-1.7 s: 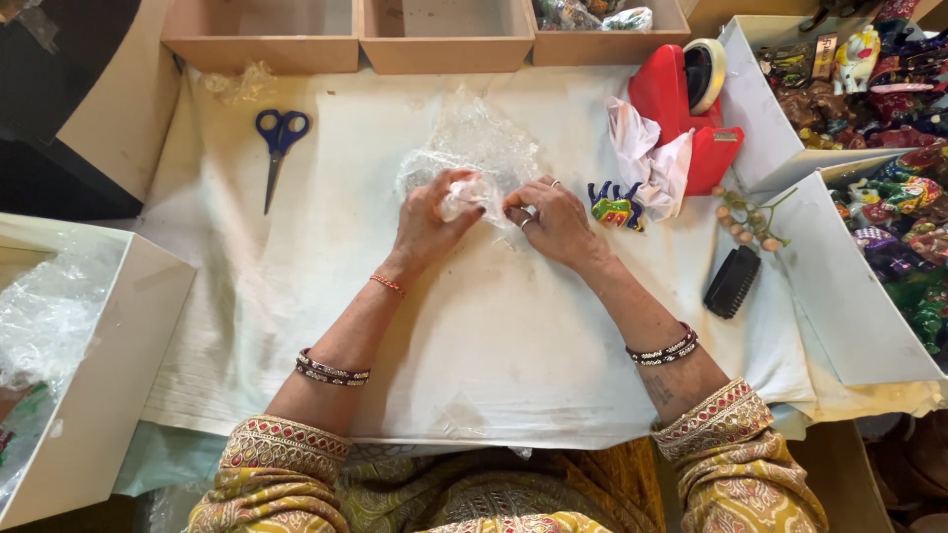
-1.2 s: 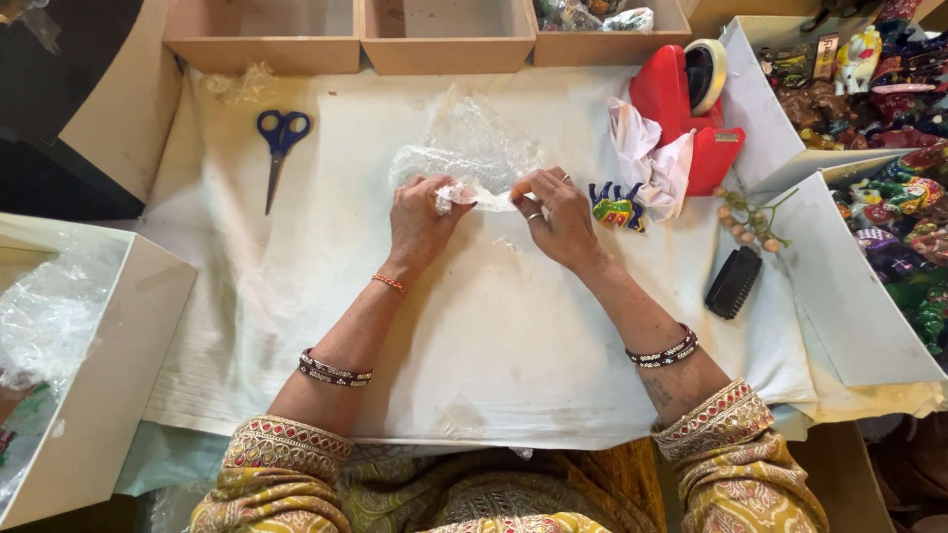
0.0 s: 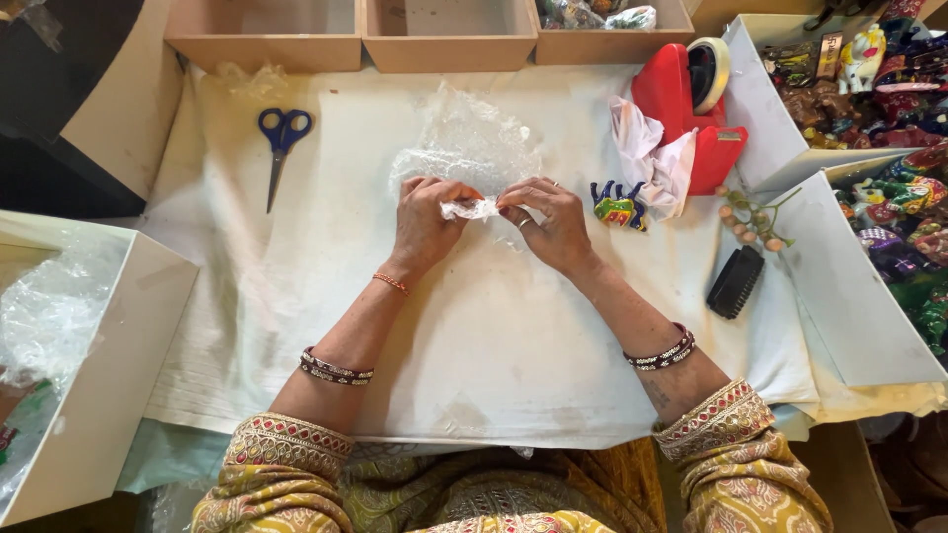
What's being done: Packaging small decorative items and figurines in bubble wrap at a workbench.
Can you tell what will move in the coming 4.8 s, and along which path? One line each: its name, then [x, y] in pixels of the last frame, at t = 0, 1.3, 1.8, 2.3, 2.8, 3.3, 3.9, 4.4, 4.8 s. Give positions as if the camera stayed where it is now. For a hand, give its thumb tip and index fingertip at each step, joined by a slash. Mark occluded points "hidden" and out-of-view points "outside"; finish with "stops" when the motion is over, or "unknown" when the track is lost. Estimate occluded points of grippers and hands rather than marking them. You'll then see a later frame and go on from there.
clear bubble wrap sheet: [468, 154] [472, 156] [475, 156] [493, 150] [485, 149] [506, 164] [485, 169] [488, 174] [509, 192]
left hand: [473, 208]/[476, 203] [468, 192]/[471, 195] [471, 187]/[468, 195] [481, 193]/[447, 155] [417, 165]/[420, 160] [444, 203]/[468, 197] [415, 174]/[387, 138] [453, 187]/[455, 171] [498, 243]/[499, 235]
right hand: [503, 210]/[501, 202] [502, 204]/[503, 201] [512, 197]/[507, 194] [546, 166]/[539, 172] [558, 164]/[550, 163] [516, 195]/[520, 186] [488, 268]/[487, 198] [497, 263]/[489, 210] [504, 204]/[498, 184]

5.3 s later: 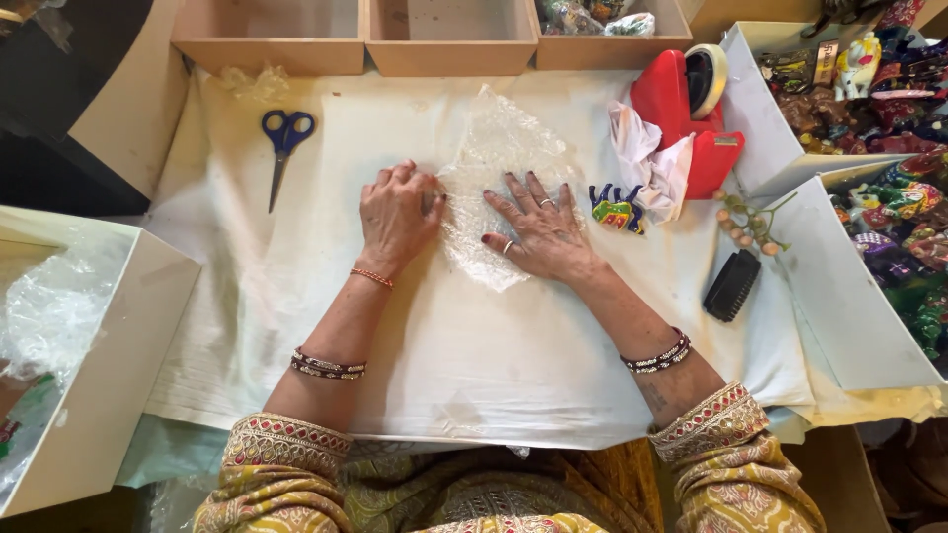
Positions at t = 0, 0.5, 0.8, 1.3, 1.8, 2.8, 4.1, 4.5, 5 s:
clear bubble wrap sheet: [501, 185] [486, 200] [471, 196] [484, 187] [479, 181] [457, 164] [464, 160] [496, 196] [507, 196]
left hand: [441, 201]/[439, 194] [456, 189]/[446, 166] [411, 173]/[400, 156] [471, 201]/[475, 182] [476, 222]/[441, 170] [497, 225]/[482, 197] [476, 194]/[481, 208] [549, 305]/[547, 272] [497, 228]/[488, 186]
right hand: [484, 241]/[486, 193] [476, 271]/[467, 213] [474, 267]/[466, 212] [483, 243]/[471, 205] [545, 182]/[532, 163] [518, 210]/[508, 199] [541, 175]/[539, 183] [529, 192]/[518, 189] [488, 260]/[499, 184]

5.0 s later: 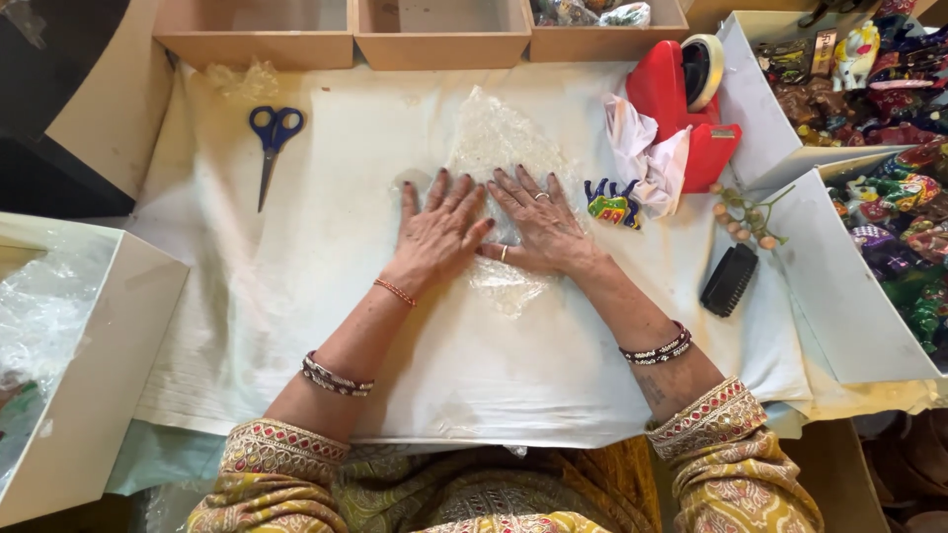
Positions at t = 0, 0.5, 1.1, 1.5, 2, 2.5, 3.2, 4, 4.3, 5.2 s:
clear bubble wrap sheet: [501, 192] [490, 198] [500, 183] [498, 183] [482, 192] [484, 189] [481, 212] [507, 199] [504, 200] [450, 207]
left hand: [491, 225]/[482, 182] [457, 206]/[444, 194] [544, 282]/[556, 228] [545, 286]/[559, 229] [452, 199]/[482, 176] [468, 204]/[471, 186] [451, 174]/[436, 148] [529, 270]/[548, 258] [533, 279]/[541, 266] [391, 166]/[345, 120]
right hand: [482, 257]/[492, 180] [480, 243]/[485, 192] [494, 256]/[477, 196] [499, 271]/[483, 204] [477, 242]/[477, 188] [475, 251]/[477, 188] [472, 266]/[464, 218] [475, 258]/[464, 224] [487, 255]/[477, 217] [475, 261]/[463, 231]

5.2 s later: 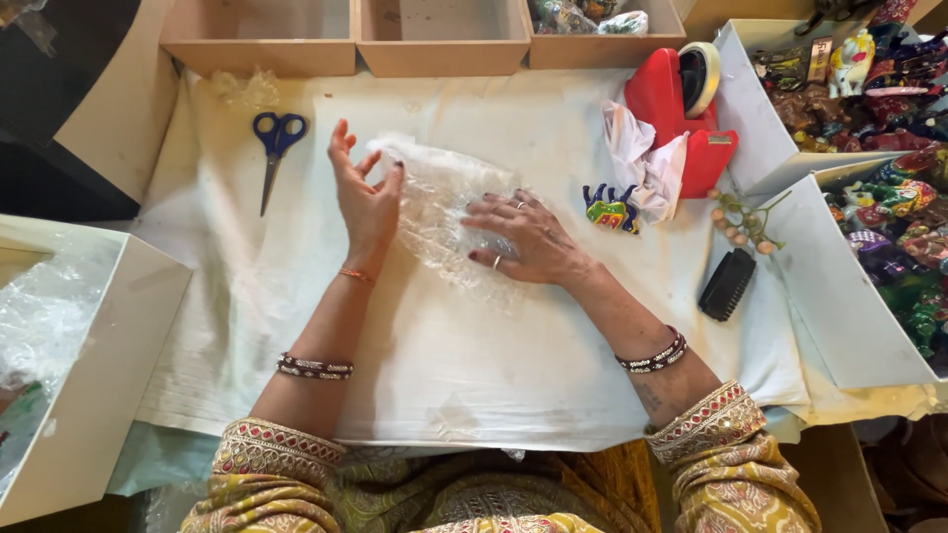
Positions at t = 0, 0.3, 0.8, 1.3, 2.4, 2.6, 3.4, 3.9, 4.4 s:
clear bubble wrap sheet: [452, 210] [474, 191] [479, 199] [488, 203] stops
white and yellow elephant figurine: [850, 64] [850, 64] [850, 64] [850, 64] [850, 64] [850, 64] [869, 55] [899, 54] [586, 142]
left hand: [394, 169]/[349, 124] [466, 206]/[464, 169] [483, 237]/[466, 188] [500, 260]/[498, 213] [499, 259]/[497, 214] [500, 259]/[498, 214] [503, 260]/[501, 217] [503, 260]/[499, 217] [485, 215]/[469, 167]
right hand: [476, 264]/[465, 234] [491, 228]/[493, 185] [521, 200]/[529, 182] [553, 186]/[557, 176] outside [916, 121]/[928, 115] [815, 106]/[838, 67] [938, 36]/[930, 30] [606, 155]/[603, 122]

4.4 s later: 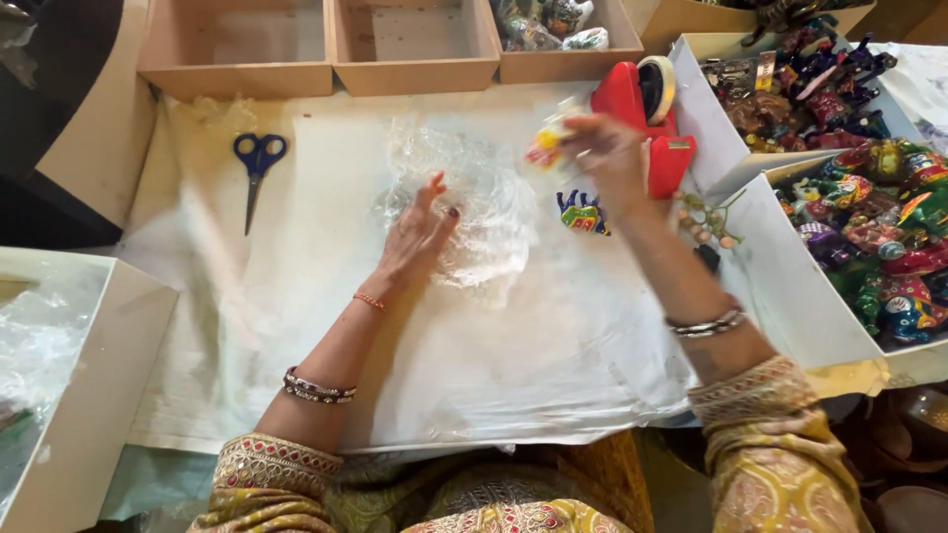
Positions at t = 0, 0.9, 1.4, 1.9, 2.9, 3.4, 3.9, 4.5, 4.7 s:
white and yellow elephant figurine: [551, 144] [458, 197] [477, 208] [481, 205] [481, 206] [481, 203] [479, 205] [468, 204] [474, 200]
blue painted camel figurine: [582, 215] [582, 215] [582, 215] [617, 224] [637, 236] stops
pale pink cloth: [585, 160] [585, 160] [585, 160] [614, 175] [606, 185] stops
left hand: [460, 218]/[442, 174] [479, 269]/[488, 257] [458, 237]/[468, 191] [447, 253]/[469, 188] [470, 242]/[469, 192] [474, 243]/[468, 193] [472, 240]/[467, 191] [467, 245]/[460, 179] [471, 248]/[473, 204]
right hand: [572, 156]/[567, 125] [478, 193]/[475, 172] [509, 206]/[516, 194] [607, 255]/[588, 246] outside outside/[774, 526] [677, 475]/[657, 468] [491, 233]/[479, 187] [486, 233]/[479, 183]

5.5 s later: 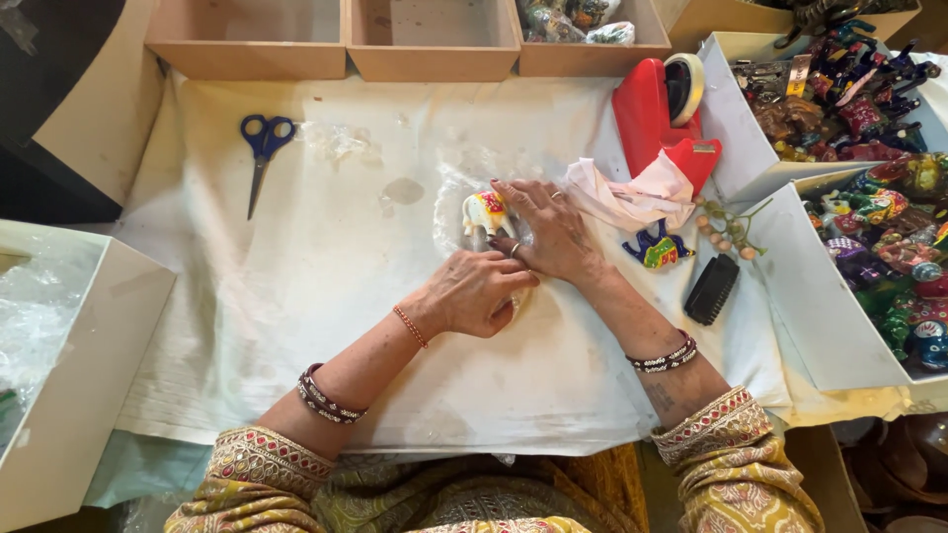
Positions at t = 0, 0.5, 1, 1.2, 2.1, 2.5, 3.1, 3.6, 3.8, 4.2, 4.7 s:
clear bubble wrap sheet: [481, 215] [484, 213] [487, 210] [488, 225] [498, 225] [489, 225] [489, 233] [481, 219] [478, 200] stops
white and yellow elephant figurine: [486, 210] [511, 188] [497, 207] [489, 212] [511, 189] [489, 215] [483, 215] [486, 220] [486, 220] [492, 225] [495, 221]
left hand: [503, 303]/[530, 285] [506, 294]/[535, 274] [499, 268]/[512, 253] [449, 202]/[430, 173] [480, 246]/[464, 178] [438, 222]/[435, 172] [465, 221]/[470, 196] [516, 326]/[524, 293] [502, 270]/[523, 254] [488, 229]/[501, 200] [485, 229]/[492, 195]
right hand: [498, 242]/[495, 183] [513, 207]/[525, 176] [503, 227]/[513, 189] [496, 233]/[504, 192] [514, 211]/[527, 172] [501, 235]/[500, 193] [498, 230]/[496, 192] [534, 187]/[522, 189] [537, 191]/[522, 205] [520, 250]/[511, 230] [516, 253]/[518, 233]

